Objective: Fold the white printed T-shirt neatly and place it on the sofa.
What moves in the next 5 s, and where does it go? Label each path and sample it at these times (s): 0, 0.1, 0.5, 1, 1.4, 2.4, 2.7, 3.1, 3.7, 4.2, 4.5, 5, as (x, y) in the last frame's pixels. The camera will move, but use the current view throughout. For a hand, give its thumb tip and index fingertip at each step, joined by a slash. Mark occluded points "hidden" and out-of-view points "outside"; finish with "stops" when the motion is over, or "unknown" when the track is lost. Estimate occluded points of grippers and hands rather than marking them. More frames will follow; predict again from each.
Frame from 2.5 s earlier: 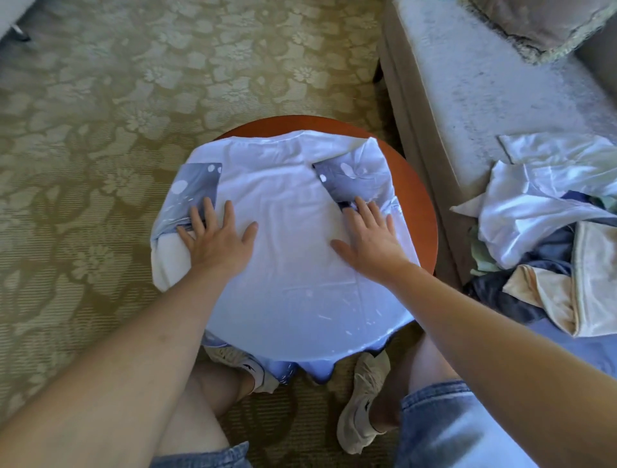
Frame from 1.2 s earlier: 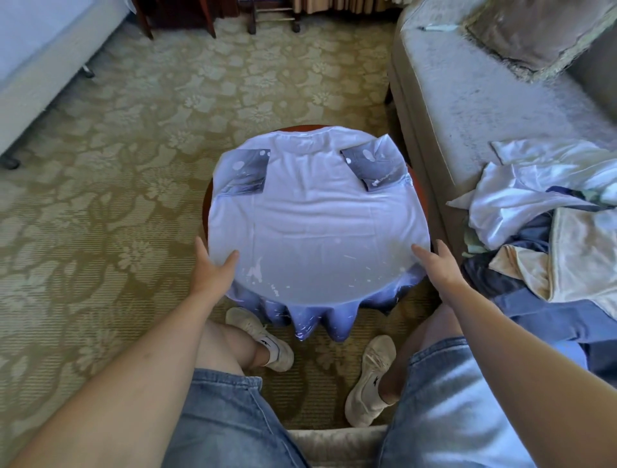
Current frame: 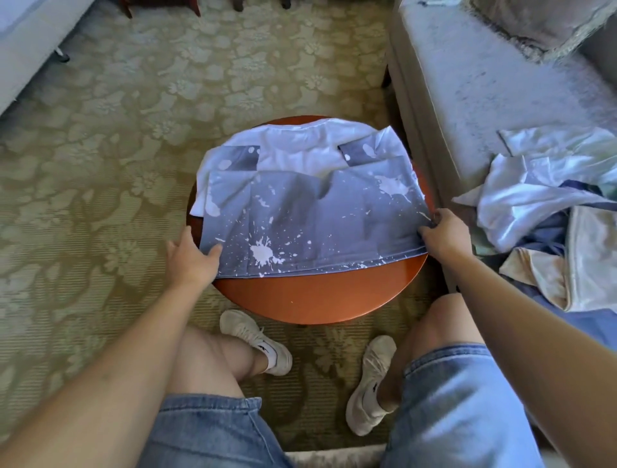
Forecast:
white and gray printed T-shirt: (310, 203) (312, 203) (318, 227) (325, 285) (333, 281) (324, 288) (318, 285) (335, 303) (325, 263) (311, 199) (314, 208) (311, 216)
left hand: (218, 244)/(190, 228) (213, 252)/(192, 235) (210, 268)/(215, 246) (220, 315)/(229, 302) (221, 298)/(227, 287) (215, 300)/(219, 278) (199, 301)/(207, 288) (176, 327)/(183, 297) (145, 232)/(137, 216) (180, 125)/(174, 120) (257, 174)/(233, 155) (246, 210)/(221, 195)
right hand: (425, 230)/(434, 215) (425, 236)/(433, 224) (459, 252)/(453, 250) (458, 318)/(441, 316) (471, 313)/(467, 318) (449, 347)/(441, 358) (455, 288)/(440, 291) (503, 298)/(484, 298) (510, 199)/(501, 211) (429, 102)/(427, 105) (363, 160)/(377, 150) (342, 214)/(359, 193)

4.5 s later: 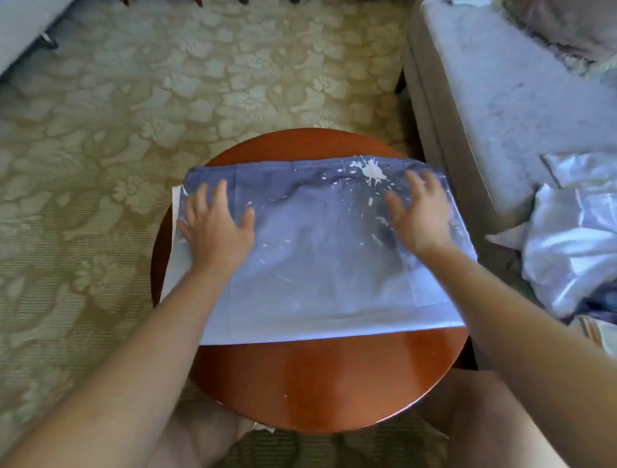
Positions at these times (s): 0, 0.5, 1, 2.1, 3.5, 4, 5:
white and gray printed T-shirt: (320, 251) (315, 263) (314, 266) (291, 261) (372, 260) (347, 253) (329, 264)
left hand: (248, 204)/(217, 178) (231, 253)/(199, 230) (217, 255)/(190, 228) (161, 251)/(177, 236) (363, 293)/(333, 254) (331, 294)/(309, 243) (281, 261)/(230, 234)
right hand: (387, 193)/(403, 178) (357, 264)/(379, 234) (358, 267)/(382, 237) (327, 263)/(354, 229) (400, 296)/(388, 279) (386, 260)/(387, 250) (393, 252)/(422, 205)

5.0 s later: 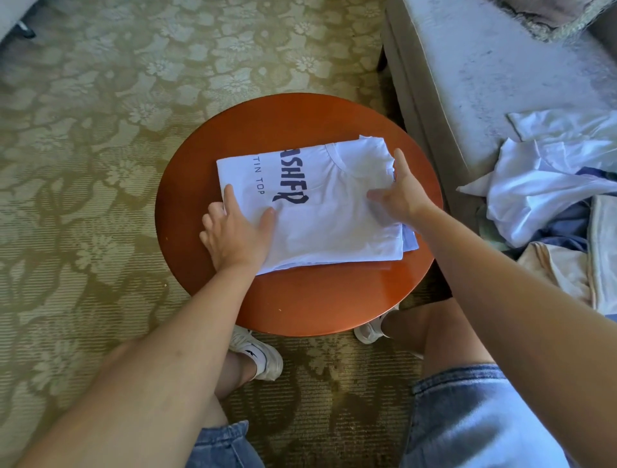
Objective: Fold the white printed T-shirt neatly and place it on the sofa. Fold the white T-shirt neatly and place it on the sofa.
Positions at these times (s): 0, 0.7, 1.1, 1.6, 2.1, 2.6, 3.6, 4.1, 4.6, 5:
white and gray printed T-shirt: (313, 205) (321, 218) (326, 234) (328, 245) (467, 279) outside outside stops
left hand: (271, 203)/(224, 183) (275, 219)/(237, 193) (281, 231)/(229, 197) (262, 250)/(260, 223) (463, 268)/(467, 204) outside outside (548, 276)/(530, 246) (530, 238)/(516, 215) (568, 241)/(560, 208)
right hand: (369, 192)/(394, 151) (394, 227)/(387, 188) (400, 251)/(406, 206) (418, 263)/(414, 233) outside unknown

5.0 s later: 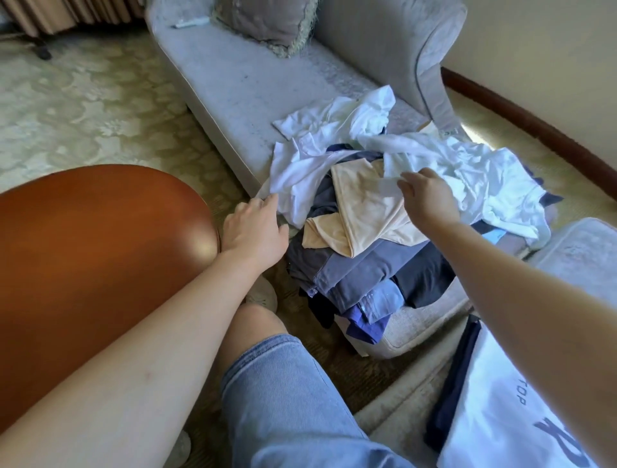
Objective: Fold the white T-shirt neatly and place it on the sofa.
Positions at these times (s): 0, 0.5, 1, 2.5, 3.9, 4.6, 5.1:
plain white T-shirt: (477, 178) (418, 167) (320, 216) outside (5, 329) (23, 330) (35, 324)
left hand: (285, 221)/(274, 197) (254, 232)/(231, 177) unknown
right hand: (404, 180)/(403, 182) (470, 82)/(452, 85) unknown

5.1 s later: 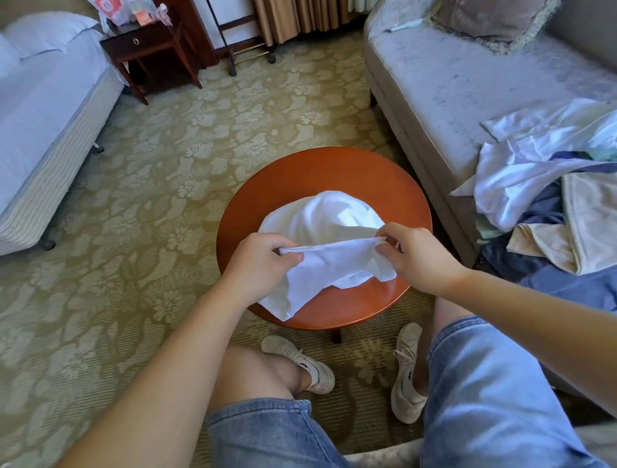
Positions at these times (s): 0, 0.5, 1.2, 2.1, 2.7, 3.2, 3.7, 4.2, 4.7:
plain white T-shirt: (323, 246) (325, 249) (320, 269) (336, 351) (318, 270) (279, 132) (320, 205) (324, 230) (315, 244)
left hand: (298, 253)/(299, 261) (308, 246)/(308, 228) (233, 263)/(242, 273) unknown
right hand: (378, 241)/(375, 244) (378, 215)/(370, 203) (452, 182)/(447, 180) unknown

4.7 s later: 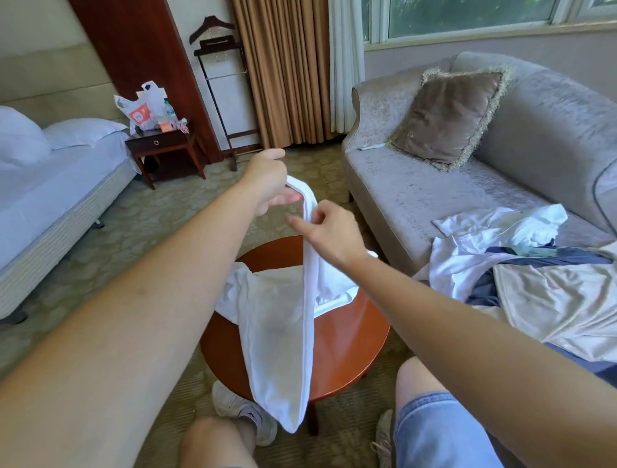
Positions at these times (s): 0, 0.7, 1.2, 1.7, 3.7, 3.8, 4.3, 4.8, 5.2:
plain white T-shirt: (284, 314) (267, 268) (298, 293) (280, 287) (216, 186) (234, 225) (278, 315) (303, 358) (298, 325)
left hand: (275, 177)/(284, 153) (189, 172)/(193, 154) (286, 213)/(289, 217) (230, 200)/(241, 206) outside/(7, 100) (59, 177)/(62, 175) (173, 332)/(176, 329) (212, 352)/(196, 365) (262, 323)/(243, 304)
right hand: (290, 217)/(319, 227) (313, 212)/(313, 220) (298, 214)/(298, 217) (325, 212)/(330, 224) (360, 41)/(349, 30) (380, 97)/(369, 92) (408, 231)/(406, 231) (428, 295)/(431, 296) (321, 304)/(332, 283)

